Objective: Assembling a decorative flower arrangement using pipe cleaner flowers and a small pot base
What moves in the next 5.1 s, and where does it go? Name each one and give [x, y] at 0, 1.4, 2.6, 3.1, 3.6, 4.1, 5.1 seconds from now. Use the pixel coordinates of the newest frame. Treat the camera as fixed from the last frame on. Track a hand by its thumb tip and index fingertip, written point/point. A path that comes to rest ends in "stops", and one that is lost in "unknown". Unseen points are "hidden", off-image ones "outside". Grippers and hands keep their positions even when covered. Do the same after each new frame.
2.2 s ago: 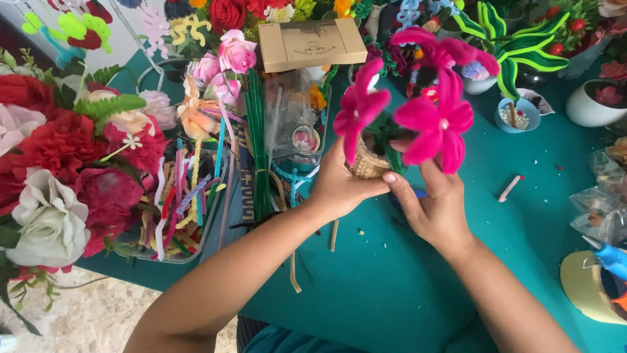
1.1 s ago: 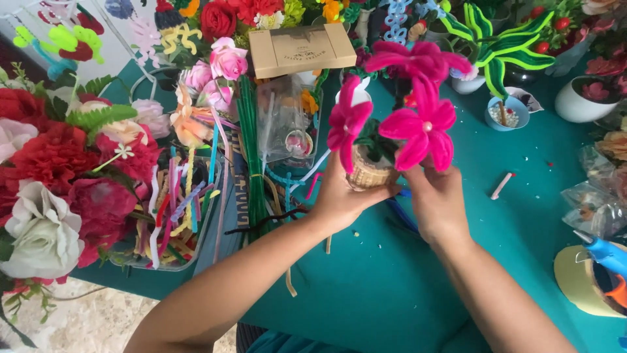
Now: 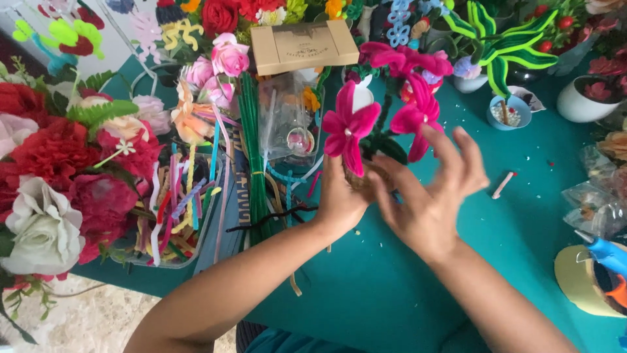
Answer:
pink pipe cleaner flowers in woven pot: [386, 120] [395, 137] [404, 131] [428, 134] [440, 118] [440, 122] [439, 123]
blue-handled wire cutters: [407, 205] [407, 205] [407, 205] [407, 205] [407, 205] [407, 205] [432, 203]
left hand: [388, 182]/[361, 135] [406, 198]/[385, 151] [400, 203]/[383, 143] [384, 212]/[383, 152] [378, 180]/[353, 128] [380, 181]/[360, 137] [370, 193]/[376, 167]
right hand: [369, 168]/[380, 158] [381, 187]/[428, 200] [390, 189]/[406, 173] [380, 197]/[404, 172] [391, 161]/[415, 144] [396, 175]/[418, 144] [418, 223]/[428, 191]

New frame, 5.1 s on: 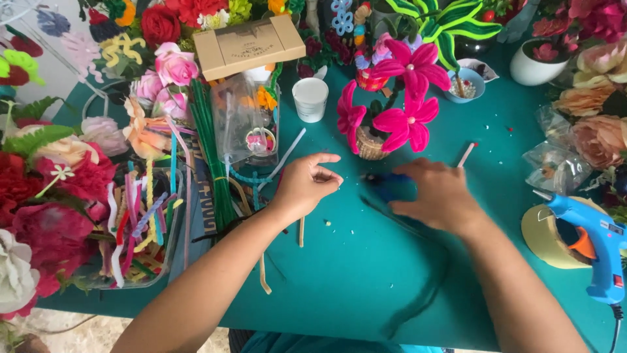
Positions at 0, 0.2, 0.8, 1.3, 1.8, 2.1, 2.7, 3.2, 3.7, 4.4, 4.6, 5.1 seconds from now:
pink pipe cleaner flowers in woven pot: [390, 106] [390, 106] [390, 106] [390, 106] [390, 106] [390, 106] [390, 106] [390, 107] [399, 104] [438, 45] [430, 41] [421, 59]
blue-handled wire cutters: [391, 184] [412, 181] stops
long dark green pipe cleaner stem: [446, 251] [446, 251] [449, 232] [448, 232] [447, 229] [446, 229] [431, 220] stops
left hand: [336, 183]/[340, 157] [336, 184]/[340, 157] [338, 187]/[346, 157] [339, 185]/[344, 157] [339, 189]/[345, 160] [343, 187]/[342, 157] [342, 188]/[343, 158] [338, 189]/[343, 159] [336, 189]/[344, 152] [337, 183]/[336, 139] stops
right hand: [387, 206]/[395, 173] [418, 192]/[420, 166] [389, 205]/[386, 210] [387, 202]/[384, 206] [385, 200]/[380, 205] [383, 200]/[377, 202] [391, 184]/[406, 176] [367, 163]/[378, 127] [374, 154]/[385, 122] [393, 119]/[424, 77] [391, 117]/[417, 76] [384, 129]/[409, 83]

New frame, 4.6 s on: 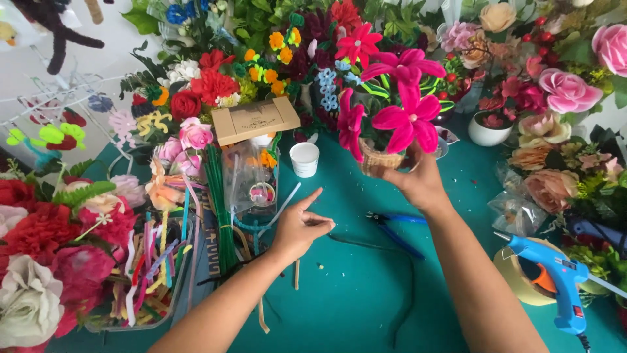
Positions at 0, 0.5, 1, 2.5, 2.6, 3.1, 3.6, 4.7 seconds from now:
pink pipe cleaner flowers in woven pot: [394, 117] [388, 129] [386, 134] [370, 159] stops
left hand: [331, 226]/[325, 189] [328, 225]/[324, 189] [326, 225]/[326, 192] [328, 228]/[329, 196] [328, 228]/[330, 196] [327, 227]/[329, 197] [328, 227]/[329, 196] [341, 222]/[345, 206]
right hand: [370, 173]/[387, 141] [364, 182]/[382, 147] [364, 185]/[379, 147] [373, 200]/[386, 170] [380, 201]/[387, 170] [383, 201]/[383, 174] [395, 180]/[385, 164] [387, 156]/[391, 156]

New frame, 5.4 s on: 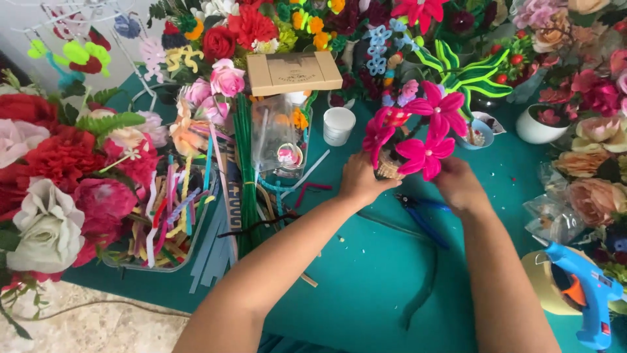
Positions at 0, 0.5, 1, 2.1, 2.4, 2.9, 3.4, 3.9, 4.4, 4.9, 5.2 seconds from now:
pink pipe cleaner flowers in woven pot: [409, 137] [385, 93] [392, 101] [392, 101] [397, 108] [412, 124] [403, 125] [407, 128] [398, 130] [380, 118] [378, 119]
left hand: [403, 181]/[385, 154] [386, 154]/[368, 120] [391, 156]/[374, 124] [400, 156]/[375, 109] [405, 161]/[373, 112] [394, 151]/[387, 126] [366, 137]/[391, 150] [374, 141]/[383, 139] [377, 147]/[381, 145] [358, 127]/[376, 148] [350, 126]/[362, 154]
right hand: [427, 170]/[419, 163] [414, 155]/[416, 123] [402, 157]/[397, 129] [404, 152]/[397, 136] [414, 144]/[408, 139] [426, 142]/[417, 150] [415, 142]/[406, 152] [421, 145]/[417, 143] [413, 150]/[412, 150] [409, 148]/[408, 140] [381, 165]/[394, 136]

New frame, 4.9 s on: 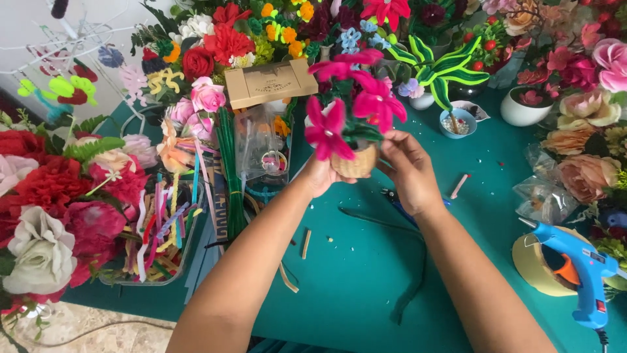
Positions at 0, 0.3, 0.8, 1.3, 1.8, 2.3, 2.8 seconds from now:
pink pipe cleaner flowers in woven pot: [355, 118] [352, 119] [379, 112] [387, 109] [377, 113] [376, 120] [374, 126]
left hand: [335, 128]/[356, 147] [329, 129]/[344, 154] [336, 127]/[347, 138] [362, 129]/[359, 119] [357, 122]/[350, 118] [351, 128]/[351, 132] [345, 133]/[350, 137]
right hand: [383, 144]/[382, 137] [357, 164]/[368, 134] [355, 164]/[382, 131] [355, 158]/[404, 129] [353, 165]/[392, 125] [349, 171]/[375, 133] [349, 172]/[362, 148]

